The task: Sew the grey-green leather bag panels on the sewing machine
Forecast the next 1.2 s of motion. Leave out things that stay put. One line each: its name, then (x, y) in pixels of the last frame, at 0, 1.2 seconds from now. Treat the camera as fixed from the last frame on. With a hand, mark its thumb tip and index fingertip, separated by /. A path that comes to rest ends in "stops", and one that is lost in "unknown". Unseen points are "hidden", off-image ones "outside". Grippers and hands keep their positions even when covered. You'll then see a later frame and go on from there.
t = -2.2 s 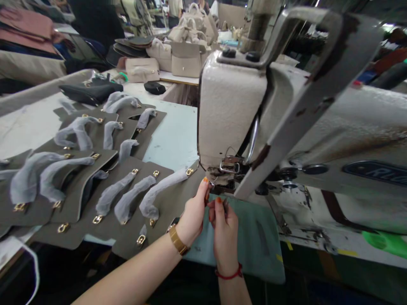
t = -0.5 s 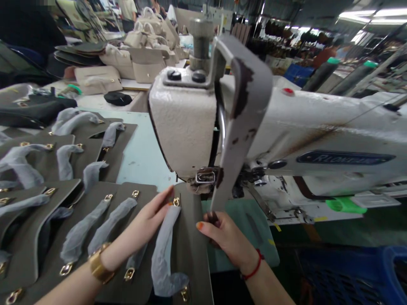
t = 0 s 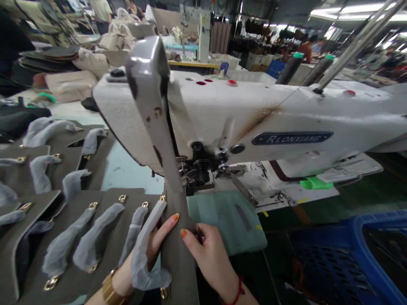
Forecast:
grey-green leather bag panel with wrapped handle: (172, 252) (167, 233)
right hand: (183, 230)/(186, 245) (182, 213)/(183, 225)

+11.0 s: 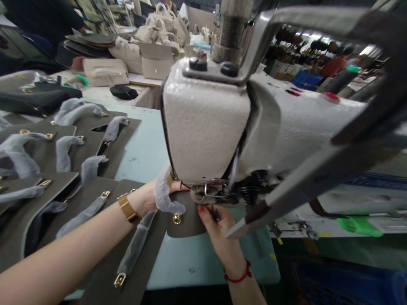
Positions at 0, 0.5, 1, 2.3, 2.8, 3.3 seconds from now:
grey-green leather bag panel with wrapped handle: (179, 202) (174, 192) (174, 192) (170, 184) (169, 179) (164, 173)
right hand: (202, 208)/(211, 226) (196, 211)/(193, 229) (196, 221)/(189, 241) (198, 207)/(191, 225) (200, 208)/(190, 220) (197, 214)/(190, 226)

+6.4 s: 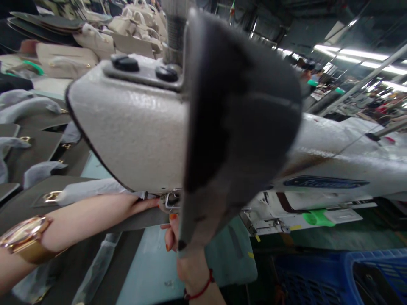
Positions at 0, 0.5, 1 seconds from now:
grey-green leather bag panel with wrapped handle: (105, 195) (120, 202) (130, 202)
right hand: (172, 215)/(166, 235) (174, 204)/(160, 218) (174, 205)/(162, 216)

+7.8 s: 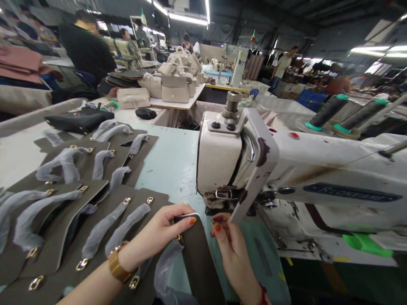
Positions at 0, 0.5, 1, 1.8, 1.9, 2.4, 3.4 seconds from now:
grey-green leather bag panel with wrapped handle: (189, 269) (191, 256) stops
left hand: (195, 219)/(198, 224) (198, 215)/(202, 219) (197, 216)/(202, 218) (197, 217)/(204, 219) (198, 216)/(204, 219) (198, 216)/(204, 220) (202, 220)/(208, 222)
right hand: (216, 226)/(211, 223) (207, 219)/(205, 215) stops

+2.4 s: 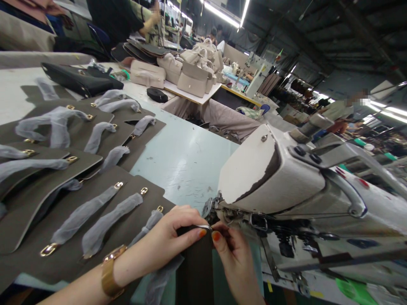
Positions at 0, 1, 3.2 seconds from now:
grey-green leather bag panel with wrapped handle: (189, 276) (192, 277) (202, 280)
left hand: (206, 230)/(210, 234) (209, 236)/(213, 238) (220, 241)/(223, 242)

